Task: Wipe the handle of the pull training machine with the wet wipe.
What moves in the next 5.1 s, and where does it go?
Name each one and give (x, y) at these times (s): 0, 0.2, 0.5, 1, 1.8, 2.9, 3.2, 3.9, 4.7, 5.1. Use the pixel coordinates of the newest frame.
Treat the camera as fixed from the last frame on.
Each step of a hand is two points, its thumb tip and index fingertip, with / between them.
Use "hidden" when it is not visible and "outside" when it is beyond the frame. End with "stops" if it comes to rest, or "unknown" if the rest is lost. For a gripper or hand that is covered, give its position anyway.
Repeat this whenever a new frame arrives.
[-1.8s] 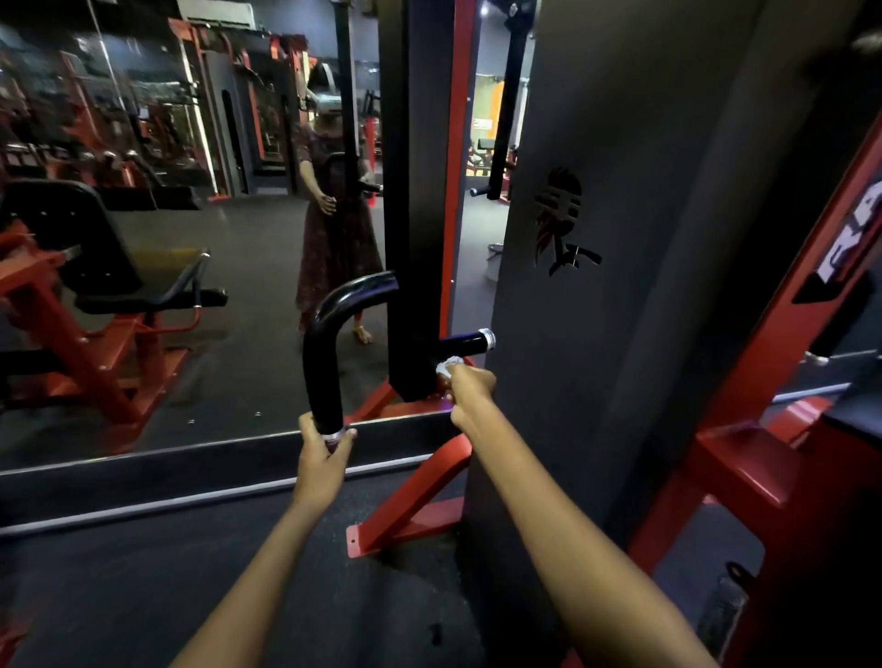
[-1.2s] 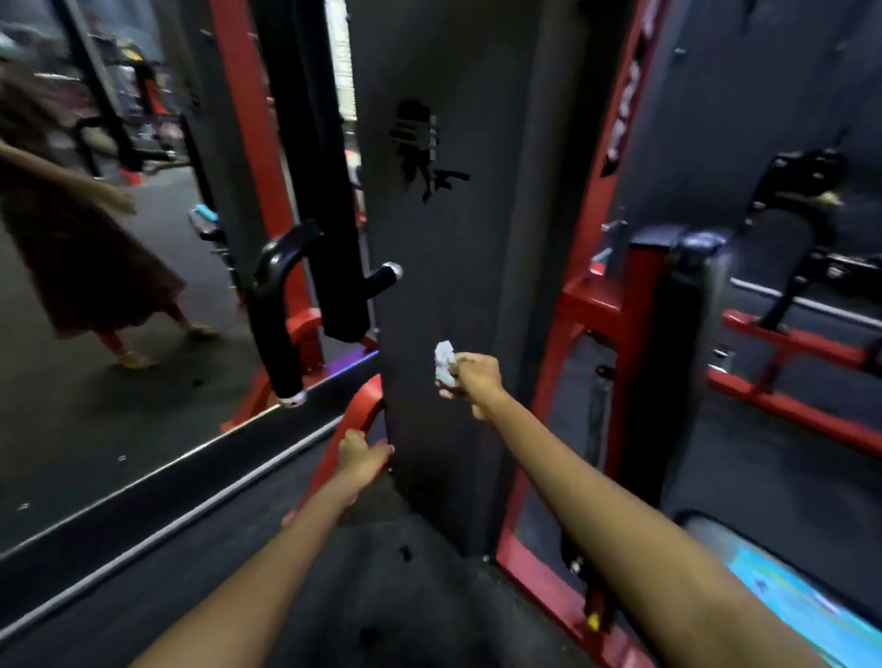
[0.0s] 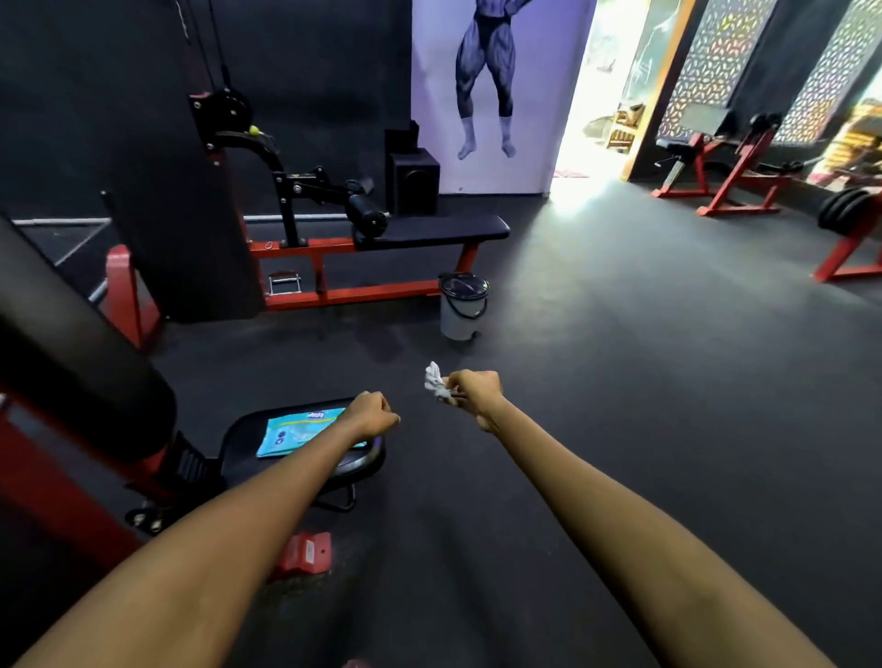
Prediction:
white wet wipe: (437, 381) (447, 346) (437, 298) (378, 251) (196, 235) outside outside outside outside outside
left hand: (393, 419)/(386, 423) (411, 378)/(403, 379) (404, 322)/(399, 321) (354, 282)/(351, 283) (179, 273)/(180, 273) outside outside outside stops
right hand: (444, 391)/(439, 391) (446, 361)/(448, 357) (437, 306)/(439, 302) (380, 259)/(381, 255) (200, 240)/(203, 233) outside outside outside outside outside

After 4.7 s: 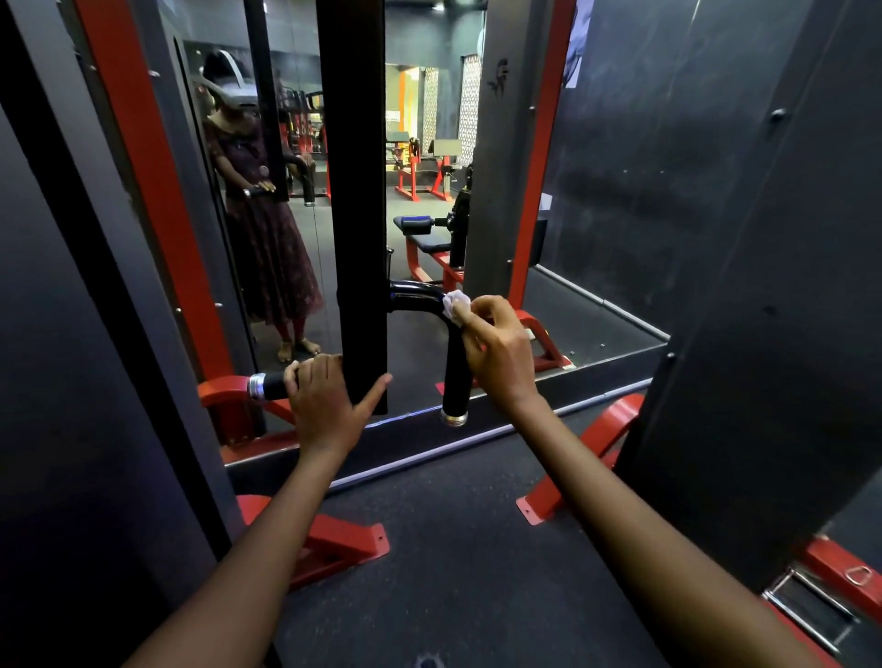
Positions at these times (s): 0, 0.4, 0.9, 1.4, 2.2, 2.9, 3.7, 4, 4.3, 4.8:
white wet wipe: (455, 304) (450, 370) (446, 397) (467, 331) (399, 281) (430, 311) (418, 280) (472, 299) (415, 281) (475, 310)
right hand: (465, 319)/(455, 302) (460, 364)/(450, 353) (453, 399)/(444, 392) (478, 335)/(470, 323) (395, 298)/(391, 289) (429, 319)/(427, 318) (421, 281)/(417, 274) (463, 293)/(463, 282) (421, 292)/(417, 282) (463, 322)/(471, 311)

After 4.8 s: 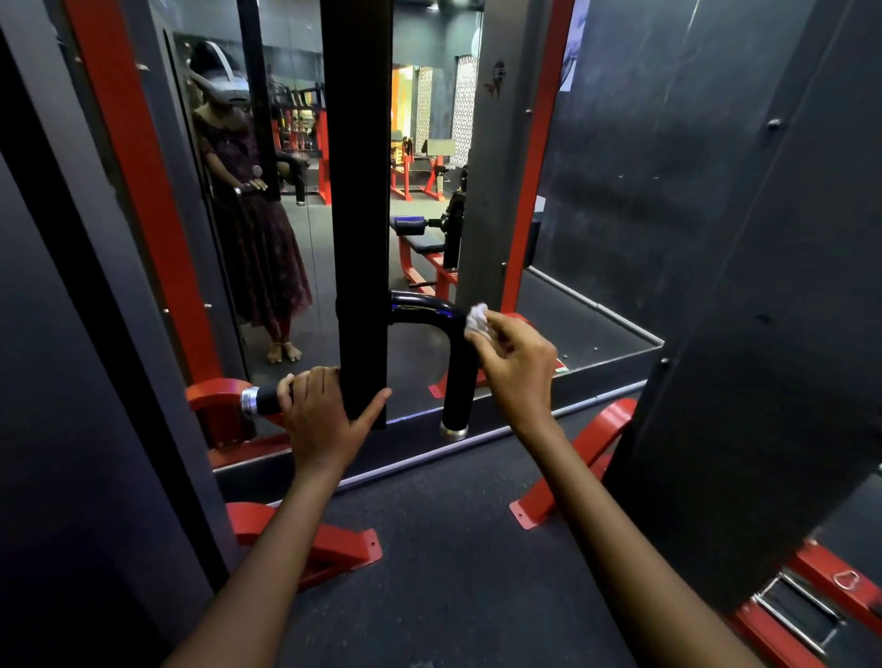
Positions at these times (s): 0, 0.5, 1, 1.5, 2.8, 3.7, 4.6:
white wet wipe: (478, 321) (480, 393) (480, 398) (464, 391) (462, 385) (452, 440) (484, 389)
right hand: (467, 333)/(475, 322) (473, 395)/(475, 398) (477, 393)/(479, 381) (465, 400)/(458, 390) (470, 403)/(461, 388) (455, 453)/(447, 437) (482, 387)/(480, 373)

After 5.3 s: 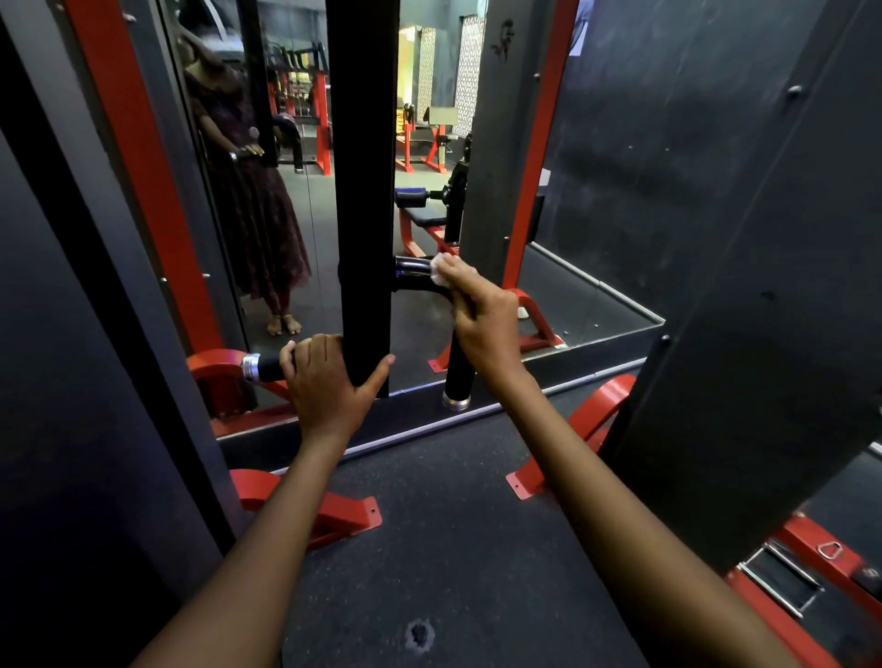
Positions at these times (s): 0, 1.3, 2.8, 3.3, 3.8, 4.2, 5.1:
white wet wipe: (441, 269) (431, 267) (301, 341) (283, 349) (265, 351) (316, 346) (292, 395)
left hand: (384, 351)/(340, 354) (382, 353)/(340, 352) (296, 389)/(272, 329) (289, 400)/(269, 330) (294, 403)/(265, 331) (295, 402)/(264, 337) (257, 354)/(261, 330)
right hand: (455, 284)/(443, 259) (461, 294)/(436, 268) (312, 346)/(313, 354) (301, 350)/(289, 349) (282, 356)/(263, 347) (313, 368)/(291, 357) (291, 399)/(286, 390)

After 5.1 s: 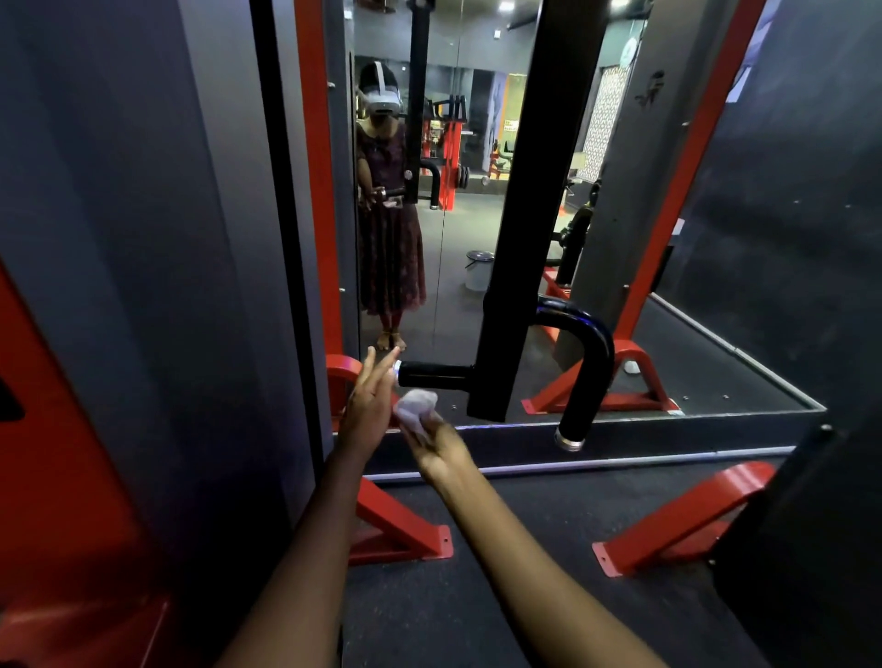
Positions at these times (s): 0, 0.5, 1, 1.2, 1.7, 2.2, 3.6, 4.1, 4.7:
white wet wipe: (415, 409) (439, 401) (449, 395) (450, 397) (452, 359) (450, 367) (553, 313) (561, 321) (585, 331)
left hand: (394, 366)/(399, 346) (396, 366)/(394, 349) (417, 361)/(413, 347) (417, 364)/(413, 345) (419, 367)/(412, 346) (420, 369)/(411, 354) (441, 359)/(436, 376) (447, 359)/(434, 377) (441, 362)/(442, 371)
right hand: (413, 413)/(411, 403) (443, 396)/(459, 395) (443, 399)/(442, 386) (453, 401)/(455, 395) (455, 384)/(462, 365) (452, 387)/(463, 373) (584, 342)/(561, 317) (595, 354)/(560, 325) (613, 363)/(588, 330)

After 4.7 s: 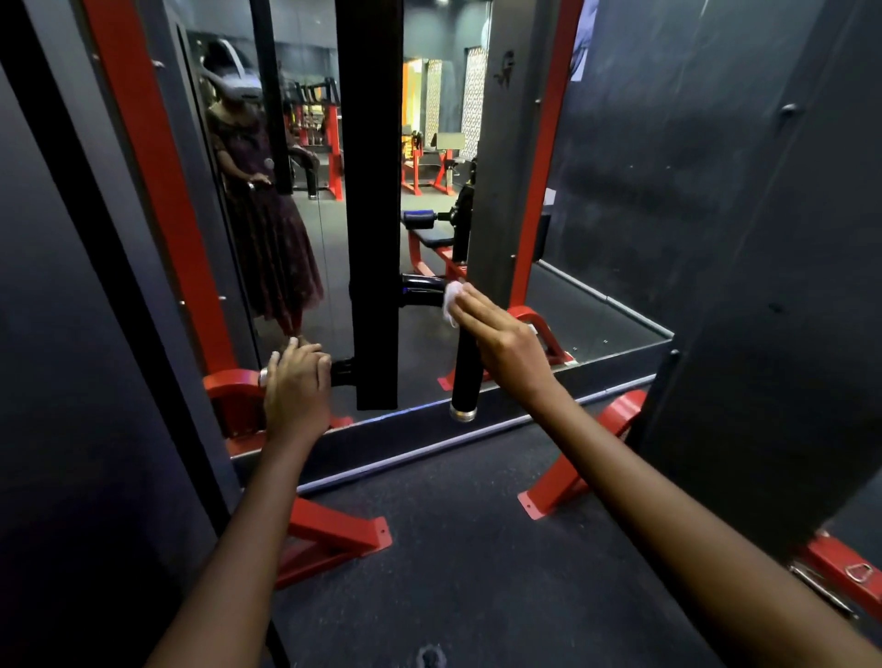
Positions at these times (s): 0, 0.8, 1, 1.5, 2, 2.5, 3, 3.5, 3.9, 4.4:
white wet wipe: (453, 302) (474, 323) (475, 368) (432, 284) (412, 293) (429, 281) (489, 394) (480, 426) (506, 389) (414, 285)
left hand: (322, 356)/(327, 365) (316, 358)/(318, 382) stops
right hand: (483, 327)/(456, 300) (489, 355)/(476, 320) (481, 404)/(472, 374) (461, 312)/(443, 288) (440, 314)/(416, 299) (469, 293)/(436, 272) (475, 407)/(468, 388) (479, 434)/(471, 419) (506, 381)/(494, 371) (425, 301)/(407, 289)

